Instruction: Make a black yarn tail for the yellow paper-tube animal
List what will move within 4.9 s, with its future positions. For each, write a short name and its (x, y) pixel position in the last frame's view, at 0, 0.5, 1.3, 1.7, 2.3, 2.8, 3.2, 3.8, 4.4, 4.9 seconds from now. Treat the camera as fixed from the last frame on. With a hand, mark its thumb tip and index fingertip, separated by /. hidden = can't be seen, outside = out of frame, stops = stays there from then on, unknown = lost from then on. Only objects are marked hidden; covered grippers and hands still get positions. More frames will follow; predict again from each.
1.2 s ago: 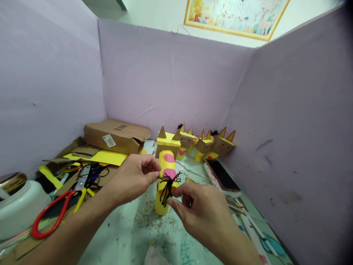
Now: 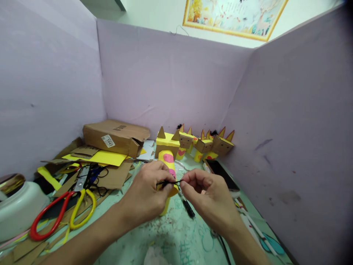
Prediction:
left hand: (170, 182)/(178, 185) (171, 181)/(176, 188) (168, 177)/(173, 185) (160, 175)/(161, 180) (146, 165)/(151, 166) (147, 166)/(153, 169) (168, 181)/(168, 184) (168, 176)/(171, 183) (167, 176)/(166, 182) (171, 180)/(170, 185)
right hand: (181, 183)/(180, 188) (177, 181)/(177, 179) (178, 182)/(177, 186) (183, 186)/(182, 188) (185, 184)/(183, 181) (172, 195)/(163, 193) (171, 185)/(170, 185) (172, 183)/(168, 182) (176, 182)/(176, 184) (173, 180)/(174, 181)

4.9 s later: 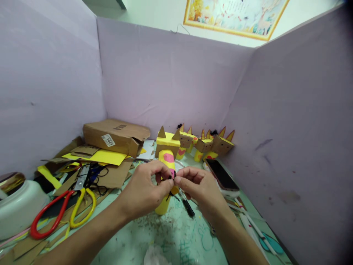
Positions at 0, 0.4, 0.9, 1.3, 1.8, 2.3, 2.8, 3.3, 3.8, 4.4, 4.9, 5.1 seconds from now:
left hand: (171, 179)/(170, 185) (170, 179)/(168, 186) (170, 181)/(170, 188) (169, 180)/(169, 188) (169, 179)/(171, 186) (166, 181)/(168, 188) (161, 180)/(163, 184) (166, 179)/(169, 186) (162, 181)/(166, 187) (169, 179)/(173, 185) stops
right hand: (174, 179)/(174, 180) (172, 181)/(173, 183) (175, 183)/(172, 185) (174, 182)/(174, 186) (176, 182)/(171, 182) (177, 183)/(174, 187) (179, 189)/(179, 191) (180, 181)/(175, 175) (182, 183)/(180, 184) (175, 180)/(170, 177) (188, 181)/(188, 180) (181, 180)/(179, 177)

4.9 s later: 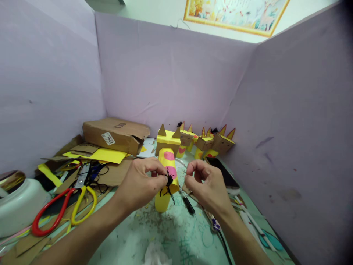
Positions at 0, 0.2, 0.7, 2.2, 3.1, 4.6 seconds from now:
left hand: (166, 176)/(169, 182) (167, 177)/(171, 182) (160, 177)/(167, 180) (154, 158)/(156, 160) (171, 177)/(176, 180) (167, 177)/(169, 185)
right hand: (188, 178)/(188, 178) (181, 178)/(179, 175) (176, 179)/(177, 179) (183, 191)/(181, 193) (170, 184)/(170, 184) (176, 180)/(170, 181)

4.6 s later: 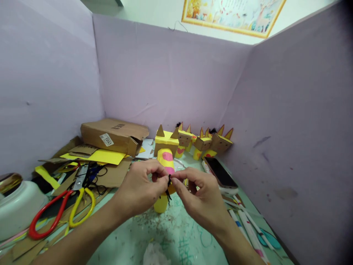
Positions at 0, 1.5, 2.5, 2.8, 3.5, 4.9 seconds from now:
left hand: (165, 177)/(167, 186) (162, 177)/(164, 184) (162, 175)/(164, 184) (168, 182)/(167, 193) (168, 169)/(169, 179) (171, 173)/(174, 174)
right hand: (174, 180)/(168, 181) (177, 182)/(177, 187) (179, 183)/(178, 185) (178, 180)/(178, 184) (172, 185)/(170, 177) (175, 177)/(171, 176)

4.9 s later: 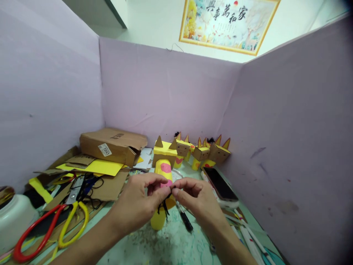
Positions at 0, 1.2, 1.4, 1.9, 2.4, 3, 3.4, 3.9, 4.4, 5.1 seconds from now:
left hand: (167, 186)/(170, 187) (166, 189)/(169, 195) (162, 188)/(164, 197) (165, 187)/(167, 196) (162, 190)/(165, 200) (158, 190)/(162, 198) (162, 191)/(164, 198) (159, 193)/(163, 199) (162, 193)/(167, 200) (163, 193)/(166, 199)
right hand: (171, 191)/(168, 190) (168, 191)/(165, 185) (168, 190)/(165, 183) (170, 192)/(169, 197) (169, 193)/(166, 196) (171, 197)/(171, 201) (170, 195)/(166, 190) (172, 195)/(171, 200) (173, 198)/(170, 200) (170, 196)/(168, 198)

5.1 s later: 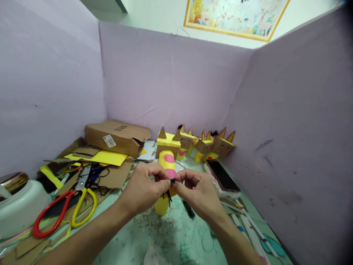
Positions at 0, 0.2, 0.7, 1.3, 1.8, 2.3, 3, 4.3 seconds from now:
left hand: (168, 181)/(171, 187) (167, 180)/(169, 185) (168, 181)/(175, 182) (170, 177)/(171, 186) (167, 179)/(167, 184) (170, 176)/(171, 178) (169, 180)/(173, 185) (165, 177)/(166, 182)
right hand: (175, 184)/(173, 186) (179, 186)/(177, 187) (176, 183)/(176, 184) (176, 178)/(173, 179) (180, 185)/(179, 187) (179, 179)/(179, 181) (176, 181)/(173, 183) (181, 187)/(179, 188)

